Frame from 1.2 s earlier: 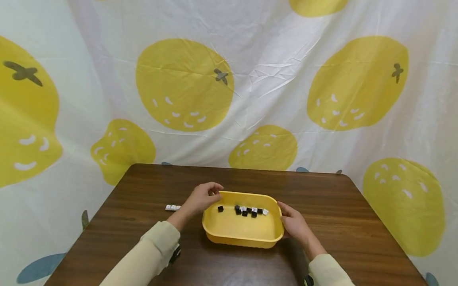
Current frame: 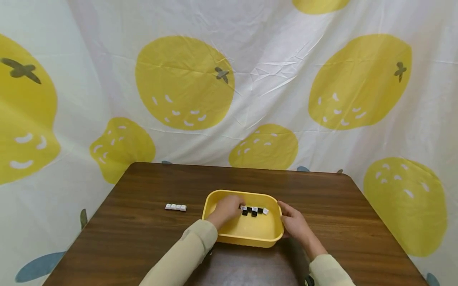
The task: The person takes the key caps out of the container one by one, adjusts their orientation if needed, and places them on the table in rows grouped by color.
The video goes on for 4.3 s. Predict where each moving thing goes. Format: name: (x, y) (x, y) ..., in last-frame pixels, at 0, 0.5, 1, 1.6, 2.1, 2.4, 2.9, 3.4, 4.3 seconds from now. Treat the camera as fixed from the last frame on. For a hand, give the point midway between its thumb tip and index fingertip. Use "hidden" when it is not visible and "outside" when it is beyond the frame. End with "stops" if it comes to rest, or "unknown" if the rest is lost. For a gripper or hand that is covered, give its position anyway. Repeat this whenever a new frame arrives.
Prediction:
white key cap: (243, 208) (244, 208) (242, 211) (241, 207) (240, 204) (238, 202) (239, 201) (235, 200) (220, 192)
left hand: (245, 204) (241, 208) (242, 210) (243, 205) (243, 202) (242, 199) (242, 198) (239, 197) (224, 190)

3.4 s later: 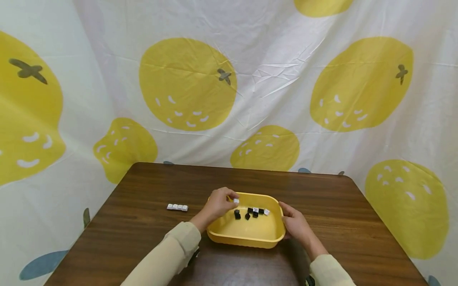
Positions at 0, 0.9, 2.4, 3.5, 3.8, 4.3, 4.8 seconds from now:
white key cap: (236, 201) (221, 193) (161, 199) (165, 205) stops
left hand: (240, 198) (225, 191) (168, 197) (172, 204) (172, 203) (172, 198) (211, 183)

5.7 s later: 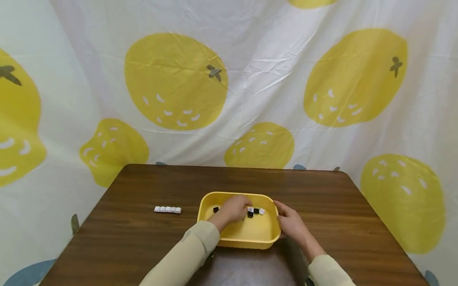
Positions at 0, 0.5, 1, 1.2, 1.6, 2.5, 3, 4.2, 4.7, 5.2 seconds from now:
white key cap: (250, 210) (248, 215) (249, 215) (249, 214) (249, 215) (249, 215) (250, 210) (240, 204) (225, 194) (204, 189)
left hand: (251, 203) (250, 206) (249, 211) (250, 211) (250, 210) (251, 211) (251, 208) (244, 200) (230, 190) (210, 186)

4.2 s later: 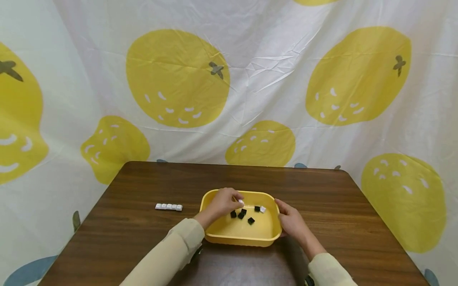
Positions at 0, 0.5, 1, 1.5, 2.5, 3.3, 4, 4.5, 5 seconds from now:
white key cap: (241, 202) (226, 192) (206, 187) (177, 187) (150, 205) stops
left hand: (245, 198) (231, 189) (211, 184) (184, 185) (158, 202) (159, 201) (203, 184) (254, 198) (265, 206)

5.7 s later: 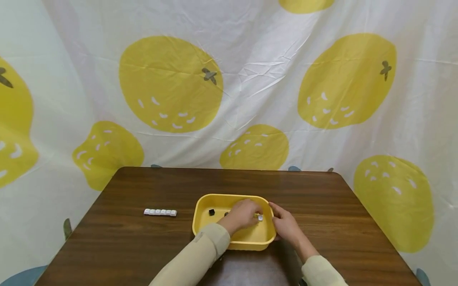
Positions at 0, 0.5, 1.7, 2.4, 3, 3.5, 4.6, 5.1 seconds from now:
white key cap: (260, 218) (261, 218) (243, 208) (222, 197) (178, 191) (143, 200) (143, 211) (142, 211)
left hand: (260, 213) (260, 215) (245, 205) (226, 195) (185, 188) (152, 197) (151, 205) (156, 197)

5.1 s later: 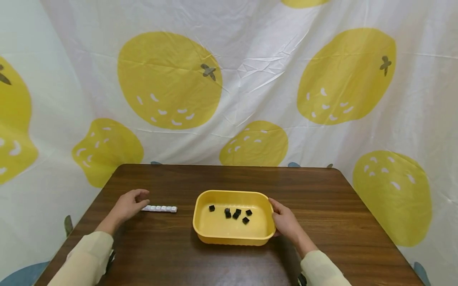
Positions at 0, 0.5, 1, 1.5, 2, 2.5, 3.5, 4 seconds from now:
black key cap: (227, 211) (227, 211) (227, 211) (227, 211) (227, 209) (226, 202) (188, 206) (174, 217)
left hand: (156, 194) (186, 188) (224, 197) (231, 205) (228, 206) (230, 200) (194, 204) (181, 215)

